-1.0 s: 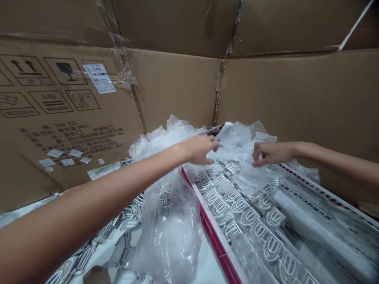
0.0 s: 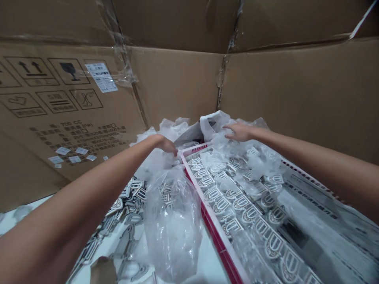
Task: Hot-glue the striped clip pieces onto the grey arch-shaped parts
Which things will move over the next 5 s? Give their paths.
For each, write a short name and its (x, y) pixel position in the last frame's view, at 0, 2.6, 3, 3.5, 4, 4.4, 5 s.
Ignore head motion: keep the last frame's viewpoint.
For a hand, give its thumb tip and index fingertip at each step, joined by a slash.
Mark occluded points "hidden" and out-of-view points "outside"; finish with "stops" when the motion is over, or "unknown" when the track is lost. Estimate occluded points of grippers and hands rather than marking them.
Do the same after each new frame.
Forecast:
white and magenta printed sheet: (201, 128) (221, 121) stops
bunch of clear plastic wrappers: (228, 140) (247, 134) (247, 134) (247, 133) (244, 131) stops
left hand: (181, 153)/(178, 150) (233, 161)/(246, 147) (223, 150)/(220, 145) (194, 125)/(188, 112) (229, 161)/(227, 155) (231, 166)/(235, 160) (200, 135)/(195, 129)
right hand: (224, 135)/(223, 128) (295, 162)/(275, 148) (295, 149)/(290, 151) (253, 135)/(243, 119) (263, 144)/(265, 142) (245, 123)/(240, 112) (272, 204)/(269, 201)

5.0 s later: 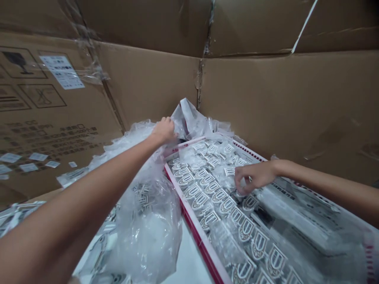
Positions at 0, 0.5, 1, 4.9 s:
bunch of clear plastic wrappers: (216, 129) (209, 131) (207, 131) (212, 129)
left hand: (179, 136)/(175, 130) (181, 148)/(180, 141) (182, 159)/(187, 158) (229, 174)/(226, 171)
right hand: (243, 195)/(241, 193) (216, 130)/(224, 139) (210, 137)/(218, 145) (276, 197)/(276, 199)

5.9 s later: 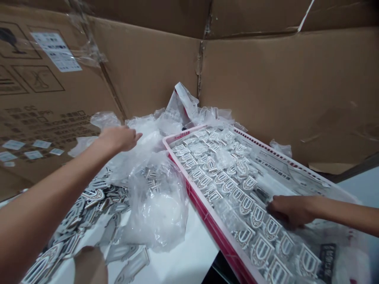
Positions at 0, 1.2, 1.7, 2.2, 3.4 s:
small clear plastic wrapper: hidden (225, 156) (138, 113) hidden hidden
left hand: (156, 137)/(143, 142) (223, 153)/(228, 135) (147, 111)/(146, 120) (158, 133)/(153, 130) (200, 152)/(198, 137)
right hand: (298, 228)/(293, 222) (229, 159)/(226, 155) (234, 147)/(231, 145) (217, 154)/(218, 155) (207, 141)/(209, 140)

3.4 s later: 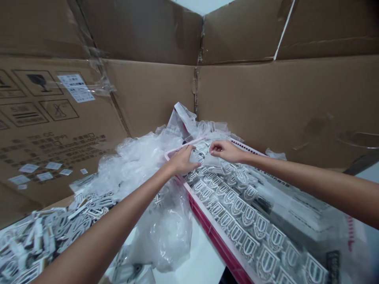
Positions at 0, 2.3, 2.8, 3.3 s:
left hand: (201, 164)/(198, 150) (221, 184)/(218, 179) (213, 184)/(210, 182) (189, 163)/(191, 161)

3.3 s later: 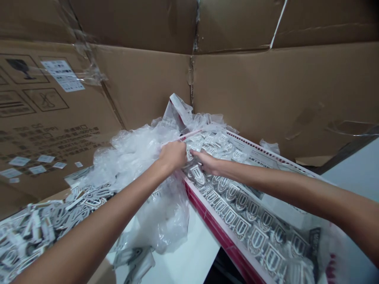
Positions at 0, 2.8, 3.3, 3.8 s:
left hand: (184, 154)/(186, 153) outside unknown

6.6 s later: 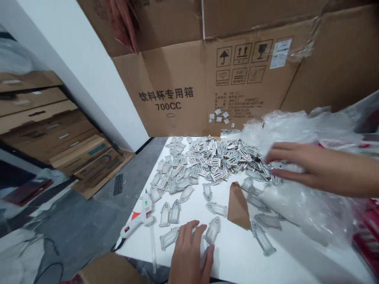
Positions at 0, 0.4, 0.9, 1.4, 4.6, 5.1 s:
grey arch-shaped part: (170, 237) (170, 237) (177, 237) (184, 237) hidden hidden
bunch of grey arch-shaped parts: (179, 180) (176, 183) (180, 186) (184, 190) hidden hidden
left hand: (205, 244)/(209, 229) (193, 248)/(192, 233) (181, 248)/(181, 235) (180, 241)/(180, 224) unknown

